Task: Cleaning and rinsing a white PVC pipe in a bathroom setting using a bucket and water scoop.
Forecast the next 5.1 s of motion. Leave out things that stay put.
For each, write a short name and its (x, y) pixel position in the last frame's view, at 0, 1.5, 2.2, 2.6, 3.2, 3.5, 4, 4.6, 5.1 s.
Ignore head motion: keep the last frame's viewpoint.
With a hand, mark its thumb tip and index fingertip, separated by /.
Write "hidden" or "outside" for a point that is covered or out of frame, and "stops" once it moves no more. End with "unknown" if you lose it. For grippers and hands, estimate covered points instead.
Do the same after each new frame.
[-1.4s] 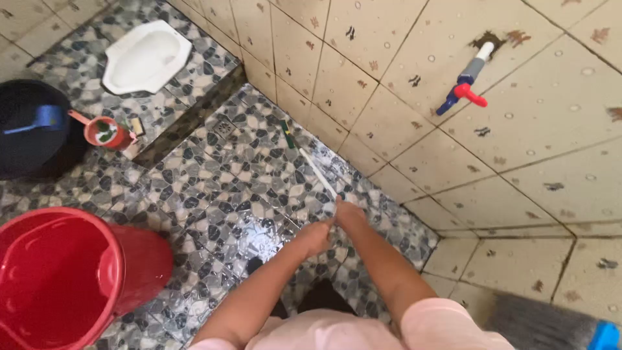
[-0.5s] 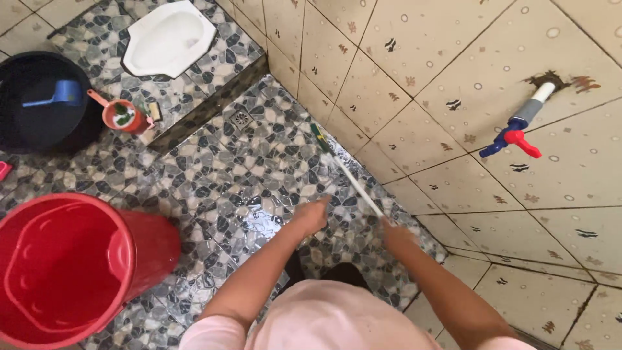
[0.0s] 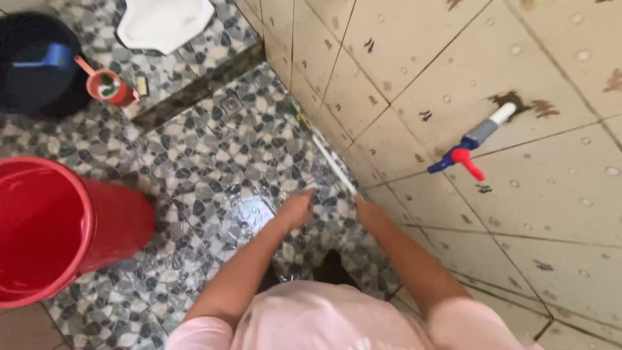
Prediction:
green scrub brush with white PVC pipe handle: (328, 157) (334, 175) (343, 176) (360, 205) (331, 207) (306, 191) (280, 183) (235, 219) (234, 199)
left hand: (310, 209)/(316, 190) (366, 246)/(364, 212) (361, 245)/(362, 212) (347, 241)/(350, 211) (288, 239)/(298, 212) (270, 246)/(282, 221) (248, 255)/(274, 223) (210, 271)/(211, 262) (184, 249)/(179, 249)
right hand: (359, 206)/(357, 193) (372, 220)/(368, 207) (379, 212)/(386, 224) (411, 272)/(402, 251) (353, 282)/(355, 254) (315, 257)/(321, 241) (279, 212)/(280, 212) (231, 233)/(232, 215) (223, 204)/(225, 209)

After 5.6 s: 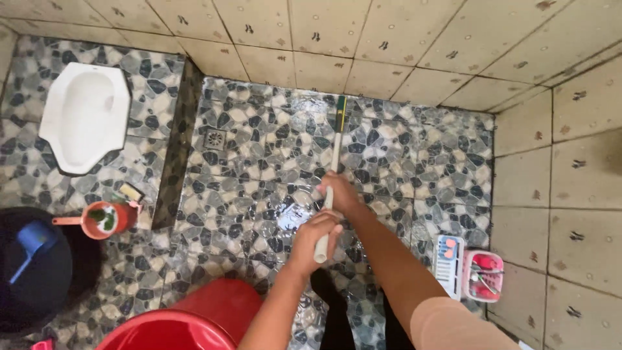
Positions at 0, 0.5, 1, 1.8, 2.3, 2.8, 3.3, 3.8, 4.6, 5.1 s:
green scrub brush with white PVC pipe handle: (333, 167) (375, 172) (417, 186) (445, 167) (388, 150) (313, 159) (255, 177) (240, 169) (256, 195) (246, 180)
left hand: (337, 227)/(333, 232) (369, 238)/(369, 238) (416, 254)/(418, 254) (457, 229)/(452, 228) (401, 201)/(398, 204) (314, 218)/(315, 217) (269, 238)/(268, 240) (256, 227)/(255, 233) (297, 242)/(297, 242) (297, 227)/(295, 225)
right hand: (316, 186)/(324, 191) (355, 187)/(361, 192) (386, 200)/(390, 205) (412, 181)/(418, 185) (358, 170)/(365, 171) (302, 181)/(307, 182) (258, 200)/(264, 200) (252, 197)/(256, 195) (270, 224)/(278, 222) (268, 210)/(272, 209)

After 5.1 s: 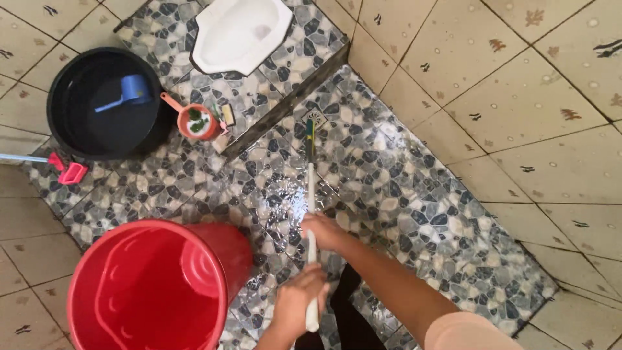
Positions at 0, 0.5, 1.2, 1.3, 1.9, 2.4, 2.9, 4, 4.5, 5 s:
green scrub brush with white PVC pipe handle: (311, 199) (290, 207) (242, 219) (238, 211) (266, 216) (285, 188) (331, 171) (355, 135) (373, 139) (390, 129)
left hand: (323, 282)/(324, 280) (276, 300)/(274, 299) (217, 312)/(223, 303) (218, 288)/(216, 285) (251, 298)/(258, 288) (300, 244)/(290, 199) (315, 215)/(315, 183) (317, 173)/(330, 153) (333, 190)/(346, 166) (366, 204)/(376, 181)
right hand: (305, 229)/(308, 231) (279, 237)/(285, 239) (241, 242)/(244, 245) (243, 222)/(247, 226) (283, 239)/(278, 236) (296, 211)/(290, 210) (372, 222)/(372, 213) (380, 213)/(381, 195) (393, 217)/(394, 194) (417, 207)/(417, 179)

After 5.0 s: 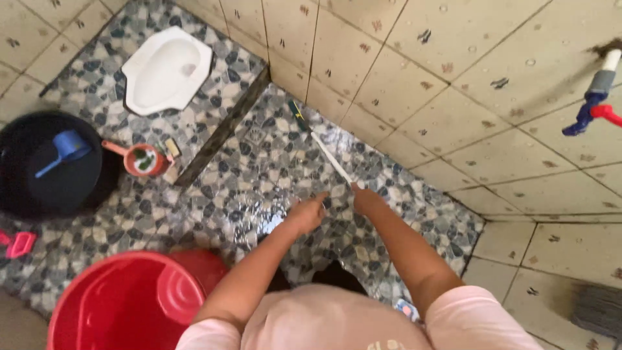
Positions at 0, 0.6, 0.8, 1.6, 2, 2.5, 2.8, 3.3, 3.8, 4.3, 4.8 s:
green scrub brush with white PVC pipe handle: (325, 150) (323, 142) (350, 157) (358, 133) (392, 150) (389, 154) (369, 147) (369, 144) (339, 166) (310, 205) (297, 217)
left hand: (320, 217)/(323, 197) (335, 204)/(337, 187) (337, 188)/(339, 169) (378, 176)/(372, 161) (404, 177)/(398, 160) (415, 182)/(405, 166) (416, 181)/(405, 168) (407, 187)/(398, 171) (358, 207)/(352, 190) (320, 258)/(311, 238) (314, 271)/(306, 250)
right hand: (362, 206)/(356, 184) (365, 190)/(364, 180) (405, 209)/(392, 192) (409, 159)/(414, 164) (452, 181)/(440, 171) (450, 187)/(455, 194) (426, 169)/(430, 180) (420, 173)/(411, 163) (398, 202)/(385, 190) (374, 235)/(360, 220) (360, 237)/(347, 226)

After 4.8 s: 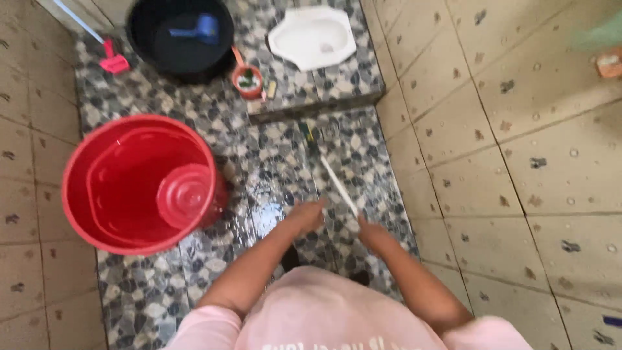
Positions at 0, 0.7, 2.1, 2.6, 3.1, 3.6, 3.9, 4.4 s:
green scrub brush with white PVC pipe handle: (331, 174) (322, 192) (307, 227) (270, 213) (237, 189) (231, 192) (221, 180) (196, 196)
left hand: (318, 215)/(324, 197) (310, 219)/(315, 202) (294, 259)/(298, 235) (260, 259)/(268, 234) (219, 244)/(230, 221) (208, 239)/(219, 215) (221, 233)/(231, 214) (214, 231)/(211, 220)
right hand: (365, 231)/(361, 215) (364, 250)/(362, 238) (346, 284)/(341, 265) (315, 263)/(307, 248) (268, 233)/(272, 225) (259, 243)/(261, 231) (246, 230)/(247, 212) (233, 222)/(229, 210)

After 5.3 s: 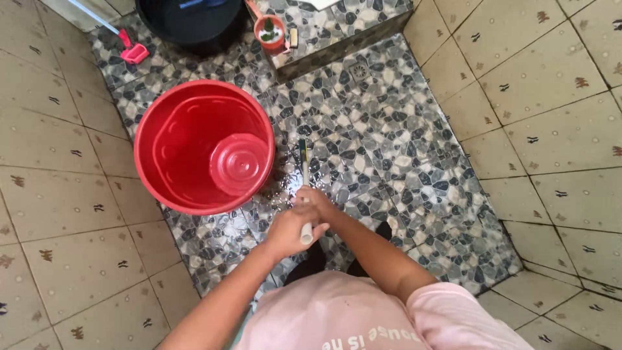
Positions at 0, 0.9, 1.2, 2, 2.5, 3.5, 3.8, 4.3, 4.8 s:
green scrub brush with white PVC pipe handle: (305, 180) (327, 149) (349, 144) (379, 190) (368, 195) (362, 200) (342, 169) (355, 171) (352, 154)
left hand: (323, 224)/(319, 223) (344, 197)/(340, 173) (353, 205)/(355, 158) (393, 220)/(379, 194) (390, 226)/(371, 203) (356, 209)/(343, 185) (371, 209)/(359, 185) (375, 205)/(366, 181) (356, 193)/(350, 167)
right hand: (297, 193)/(300, 197) (327, 177)/(326, 163) (373, 197)/(370, 186) (444, 234)/(425, 219) (419, 229)/(407, 215) (420, 249)/(407, 228) (402, 218)/(389, 204) (404, 218)/(397, 205) (396, 205)/(388, 194)

